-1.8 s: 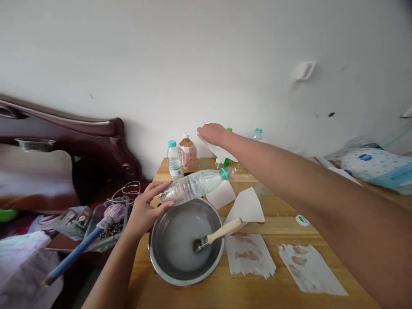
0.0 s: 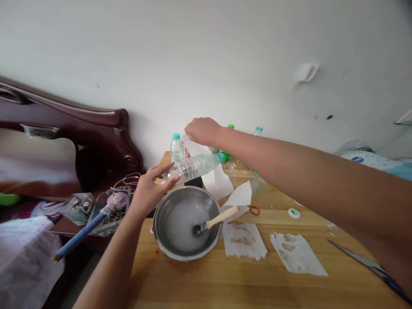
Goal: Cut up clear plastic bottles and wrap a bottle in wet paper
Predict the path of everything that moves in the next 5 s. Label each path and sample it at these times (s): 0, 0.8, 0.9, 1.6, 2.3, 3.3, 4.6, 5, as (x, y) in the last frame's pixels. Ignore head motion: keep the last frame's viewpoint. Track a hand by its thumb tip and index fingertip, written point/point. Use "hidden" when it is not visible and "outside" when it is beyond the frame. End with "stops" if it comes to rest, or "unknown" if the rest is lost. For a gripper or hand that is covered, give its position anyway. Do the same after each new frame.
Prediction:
clear plastic bottle with teal cap: (195, 167) (157, 150) (156, 152) (191, 177) (192, 180) (180, 178) (186, 161) (201, 145)
white tissue sheet: (194, 148) (212, 108) (215, 99) (209, 148) (204, 162) (209, 176) (198, 158) (219, 140)
white tissue sheet: (239, 198) (236, 181) (235, 178) (303, 227) stops
left hand: (176, 180)/(171, 167) (134, 169)/(144, 164) (137, 169)/(146, 164) (171, 190)/(168, 171) (173, 190)/(171, 172) (169, 193)/(163, 171) (165, 177)/(159, 160) (184, 160)/(173, 143)

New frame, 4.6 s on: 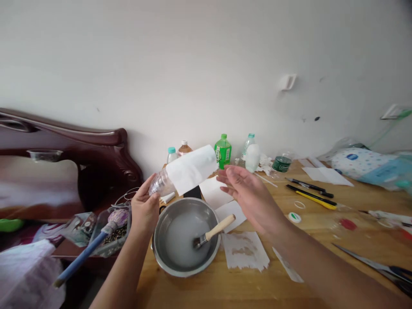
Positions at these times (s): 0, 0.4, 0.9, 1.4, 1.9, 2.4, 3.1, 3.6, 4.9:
clear plastic bottle with teal cap: (180, 173) (194, 157) (196, 161) (196, 162) (194, 161) (193, 170) (202, 174) (210, 179) (235, 280)
white tissue sheet: (192, 169) (208, 152) (210, 156) (209, 158) (204, 155) (204, 164) (216, 173) (222, 177) outside
left hand: (160, 190)/(155, 174) (177, 172)/(167, 157) (177, 176)/(168, 163) (174, 173)/(171, 163) (170, 173)/(168, 163) (183, 180)/(175, 166) (184, 182)/(178, 168) (195, 193)/(191, 173) (181, 264)/(210, 236)
right hand: (230, 167)/(225, 168) (231, 155)/(227, 159) (226, 160)/(229, 164) (224, 161)/(228, 166) (231, 162)/(234, 164) (197, 168)/(197, 154) (217, 172)/(209, 154) (226, 195)/(213, 173) (290, 287)/(219, 269)

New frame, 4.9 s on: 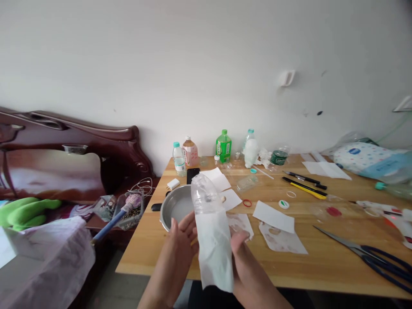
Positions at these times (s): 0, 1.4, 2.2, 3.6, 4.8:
clear plastic bottle with teal cap: (212, 227) (200, 251) (189, 227) (188, 225) (208, 244)
white tissue sheet: (215, 250) (215, 269) (199, 239) (199, 242) (217, 268)
left hand: (178, 219)/(202, 208) (183, 263)/(202, 238) (181, 231)/(192, 217) (187, 234)/(188, 218) (202, 251)/(209, 232)
right hand: (241, 228)/(204, 225) (229, 239)/(195, 274) (221, 270)/(217, 253) (221, 254)/(215, 248) (222, 214)/(213, 211)

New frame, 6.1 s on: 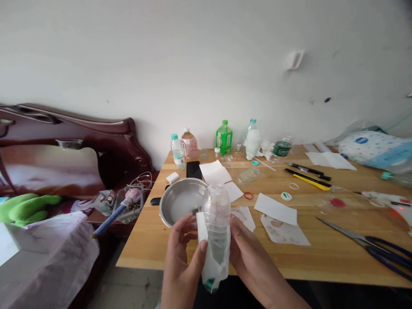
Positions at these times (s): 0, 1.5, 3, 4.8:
clear plastic bottle with teal cap: (216, 236) (215, 234) (221, 244) (190, 272)
white tissue sheet: (211, 260) (213, 255) (221, 265) (198, 295)
left hand: (202, 237)/(191, 218) (199, 223)/(201, 228) (206, 230)/(211, 221) (178, 255)/(206, 263)
right hand: (231, 215)/(213, 212) (230, 223)/(222, 217) (233, 222)/(224, 217) (263, 224)/(261, 210)

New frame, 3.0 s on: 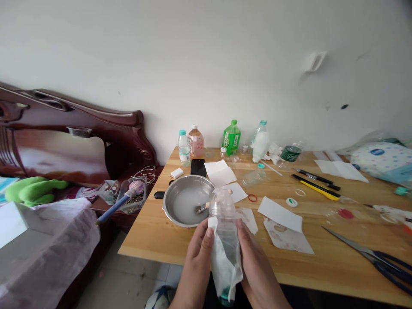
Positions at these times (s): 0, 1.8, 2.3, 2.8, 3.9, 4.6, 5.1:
clear plastic bottle with teal cap: (225, 242) (192, 266) (199, 261) (212, 274) (214, 267) (226, 269) (250, 280)
white tissue sheet: (223, 262) (199, 289) (205, 282) (218, 299) (216, 291) (230, 299) outside
white tissue sheet: (280, 214) (280, 214) (280, 212) (283, 214) (287, 208) (307, 205) outside
left hand: (211, 227)/(215, 219) (181, 248)/(208, 259) (180, 246)/(204, 249) (196, 255)/(213, 257) (203, 248)/(215, 249) (213, 246)/(228, 249) (237, 253)/(254, 251)
right hand: (239, 221)/(227, 216) (269, 226)/(267, 212) (293, 214)/(296, 218) (293, 207)/(297, 206) (294, 198)/(289, 200) (326, 198)/(314, 192) outside

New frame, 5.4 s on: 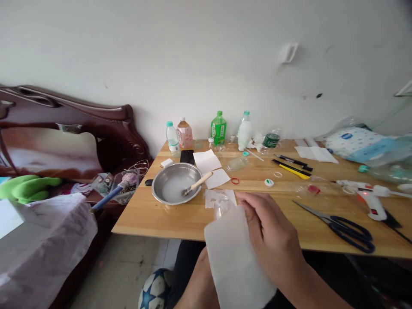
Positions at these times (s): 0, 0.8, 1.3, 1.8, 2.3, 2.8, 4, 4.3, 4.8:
clear plastic bottle with teal cap: (223, 211) (238, 258) (218, 227) (232, 242) (236, 253) (232, 253) (233, 265) (227, 264) (226, 259)
white tissue sheet: (222, 268) (243, 295) (237, 273) (231, 254) (234, 267) (230, 270) (230, 285) (224, 289) (229, 293)
white tissue sheet: (237, 260) (229, 236) (216, 212) (241, 212) (243, 212) (239, 216) (240, 229) (230, 219) (225, 247)
left hand: (230, 255)/(238, 238) (230, 234)/(239, 227) (209, 223)/(222, 213) (189, 226)/(202, 212) (218, 230)/(225, 220) (217, 232)/(224, 223) (209, 237)/(258, 284) (207, 246)/(243, 267) (230, 263)/(221, 234)
right hand: (249, 207)/(237, 197) (247, 187)/(239, 179) (211, 214)/(224, 190) (235, 209)/(228, 199) (263, 218)/(233, 208) (262, 206)/(238, 197) (256, 194)/(236, 199) (267, 191)/(239, 195) (226, 229)/(237, 196)

